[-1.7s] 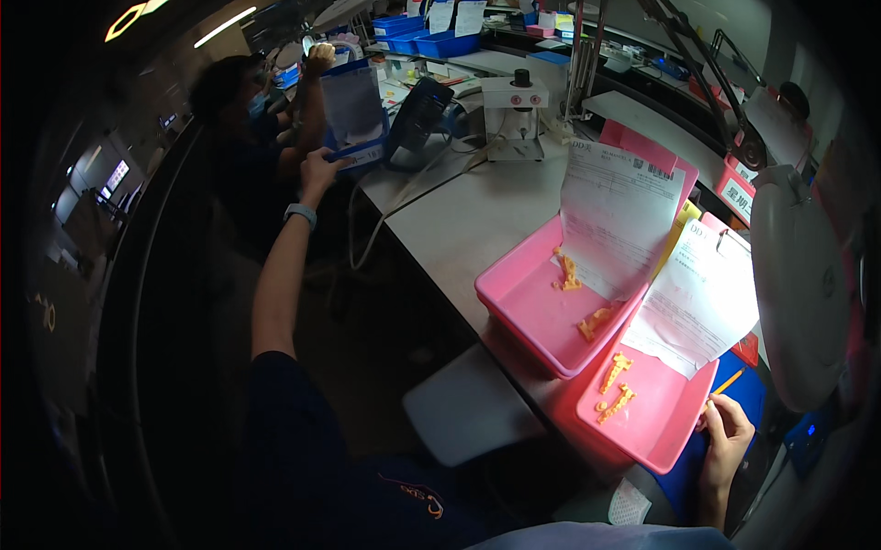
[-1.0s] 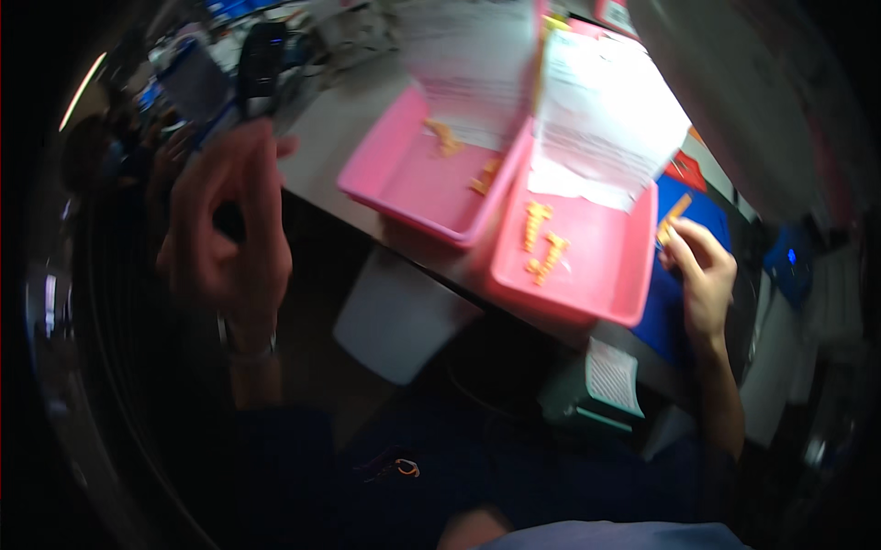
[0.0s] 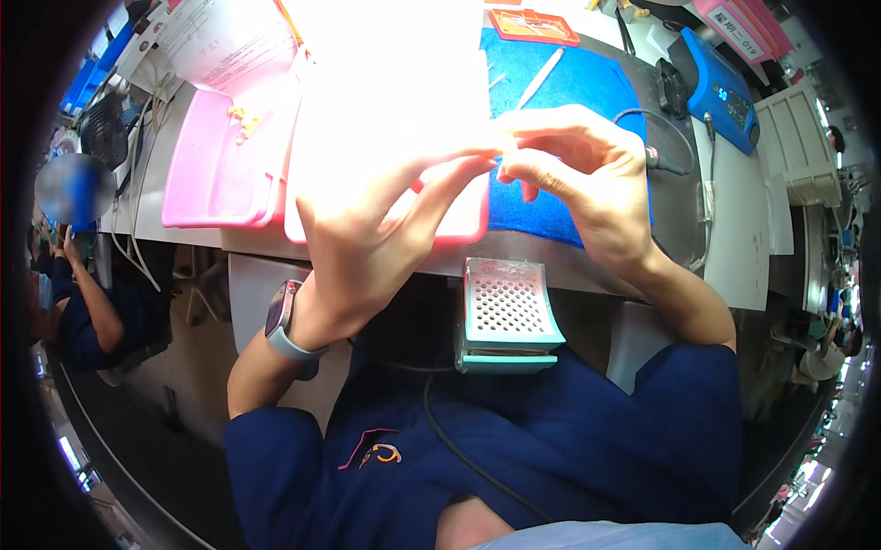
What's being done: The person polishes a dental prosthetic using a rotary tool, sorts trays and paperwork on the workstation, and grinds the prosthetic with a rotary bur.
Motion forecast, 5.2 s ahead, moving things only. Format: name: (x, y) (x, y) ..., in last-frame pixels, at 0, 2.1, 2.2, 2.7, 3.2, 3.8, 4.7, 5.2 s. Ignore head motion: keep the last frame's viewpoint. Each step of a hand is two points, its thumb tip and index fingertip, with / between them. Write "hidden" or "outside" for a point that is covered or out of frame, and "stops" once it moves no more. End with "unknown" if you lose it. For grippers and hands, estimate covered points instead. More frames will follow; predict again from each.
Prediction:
coral pink tray with paperwork: (388, 151) (388, 151) (388, 151) (388, 151) (388, 151) (375, 264) (210, 112) (216, 134)
small dental prosthetic: (504, 146) (510, 158) (508, 159) (505, 159) (551, 129) hidden hidden hidden
left hand: (454, 173)/(457, 142) (455, 180)/(466, 147) (451, 186)/(460, 157) (467, 188)/(456, 120) (453, 280)/(427, 212) (351, 360)/(371, 355) (205, 192)/(210, 178) (236, 235)/(222, 208)
right hand: (508, 164)/(496, 129) (520, 171)/(520, 145) (522, 165)/(523, 148) (520, 181)/(519, 137) (568, 107)/(560, 83) (564, 68)/(553, 59) (514, 147)/(508, 137) (495, 192)/(491, 181)

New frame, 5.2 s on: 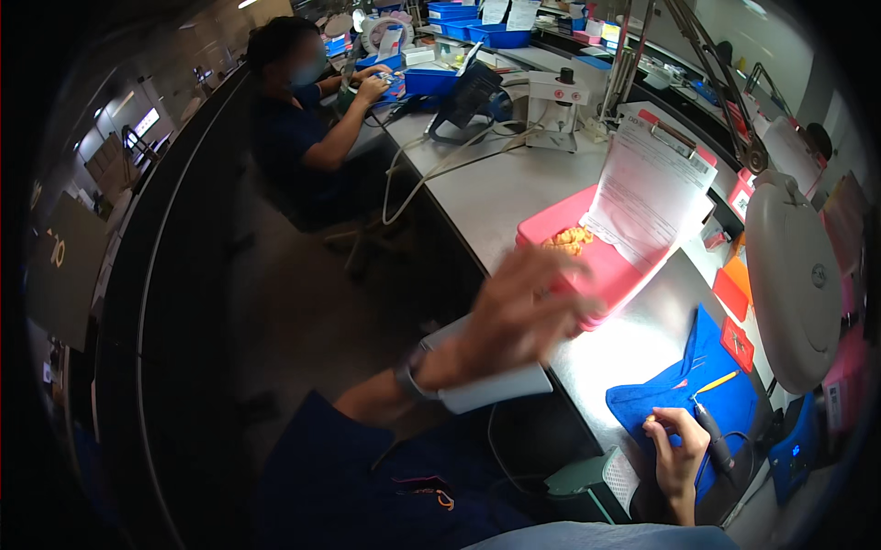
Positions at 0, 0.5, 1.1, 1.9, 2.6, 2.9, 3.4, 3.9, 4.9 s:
gray rotary handpiece: (713, 434) (713, 434) (713, 434) (732, 417) (712, 401) (706, 400) (726, 387) (746, 395) (728, 408)
blue towel: (688, 401) (688, 401) (672, 409) (669, 399) (683, 401) stops
polishing wheel bit: (699, 392) (699, 392) (699, 392) (728, 376) (698, 369) (676, 375) hidden hidden hidden
thin metal bur: (690, 355) (690, 355) (690, 355) (690, 355) (690, 355) (690, 355) (690, 355) (690, 355) (716, 353)
left hand: (571, 319)/(594, 308) (638, 422)/(672, 392) (637, 363)/(650, 354) (681, 321)/(697, 309) (599, 331)/(624, 307) (660, 375)/(676, 345) (704, 385)/(706, 372) (693, 336)/(677, 326) (696, 354)/(720, 334)
right hand: (652, 420)/(657, 412) (641, 410)/(658, 401) (717, 396)/(722, 388) (709, 415)/(724, 409) (701, 409)/(719, 389) (714, 405)/(722, 400) (718, 390)/(723, 399) (731, 395)/(737, 409) (717, 402)/(727, 414)

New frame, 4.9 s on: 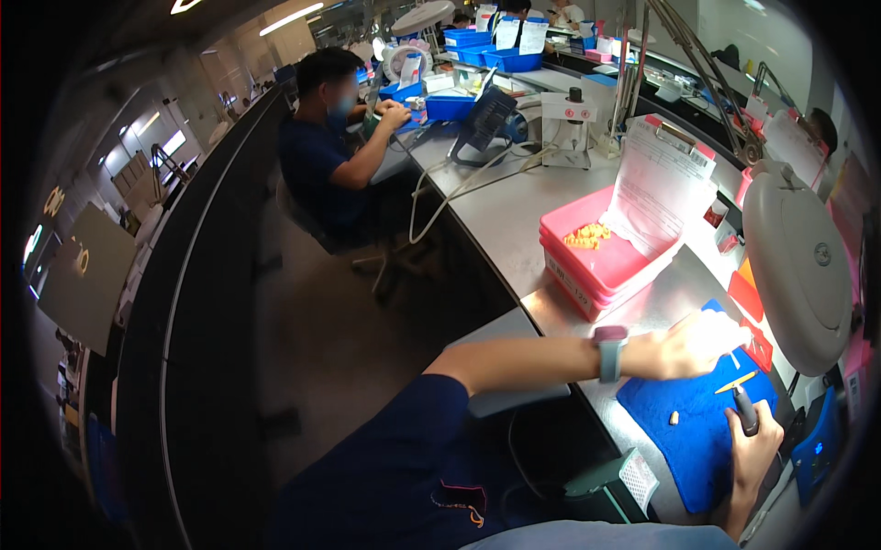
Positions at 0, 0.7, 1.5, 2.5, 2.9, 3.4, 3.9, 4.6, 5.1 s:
small dental prosthetic: (674, 418) (674, 418) (674, 418) (674, 418) (674, 418) (674, 418) (674, 418) (686, 426) (684, 434)
gray rotary handpiece: (746, 412) (725, 427) (726, 427) (724, 457) (741, 425) (704, 512) (723, 482) (709, 491) (702, 506)
thin metal bur: (734, 359) (710, 394) (712, 400) hidden hidden hidden (705, 433) (693, 440) (693, 440)
left hand: (715, 361)/(737, 339) (675, 390)/(695, 382) (678, 395)/(701, 395) (728, 439)/(719, 419) (734, 405)/(729, 398) (698, 465)/(692, 460) (667, 434)/(681, 410) (672, 436)/(685, 412) (672, 446)/(684, 420)
right hand: (737, 410)/(747, 422) (711, 428)/(728, 418) (716, 426)/(726, 425) (697, 463)/(713, 454) (729, 430)/(739, 426) (695, 488)/(715, 436) (731, 465)/(727, 443) (715, 465)/(705, 441) (706, 477)/(701, 456)

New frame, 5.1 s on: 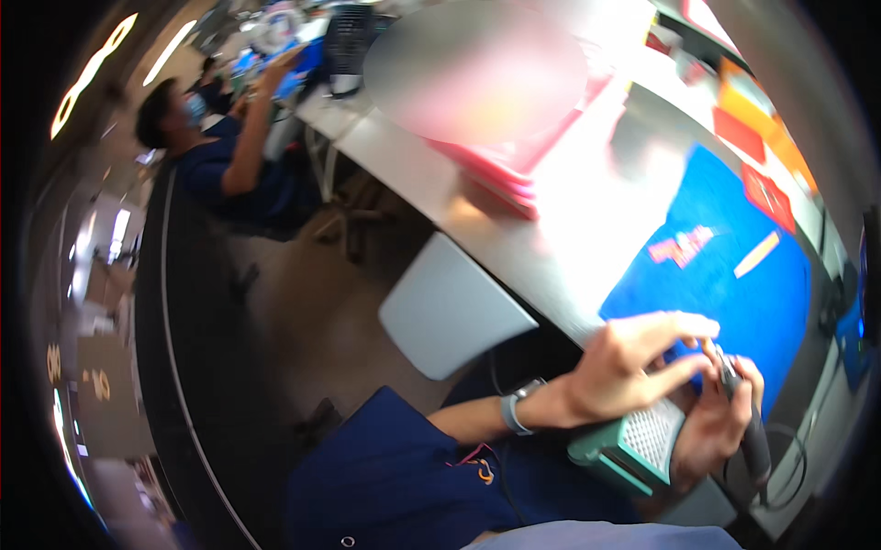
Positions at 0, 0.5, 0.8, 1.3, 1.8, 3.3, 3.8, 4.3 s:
thin metal bur: (722, 345) (721, 341) (718, 352) (709, 347) (710, 347) (702, 360) stops
left hand: (693, 362)/(703, 325) (699, 343)/(711, 317) (699, 353)/(706, 331) (688, 347)/(693, 315) (684, 348)/(691, 321) (686, 352)/(682, 333) (683, 353)/(688, 337) (685, 354)/(689, 337)
right hand: (747, 392)/(736, 361) (750, 378)/(739, 347) (745, 391)/(738, 360) (725, 380)/(726, 353) (728, 381)/(727, 353) (727, 390)/(715, 353) stops

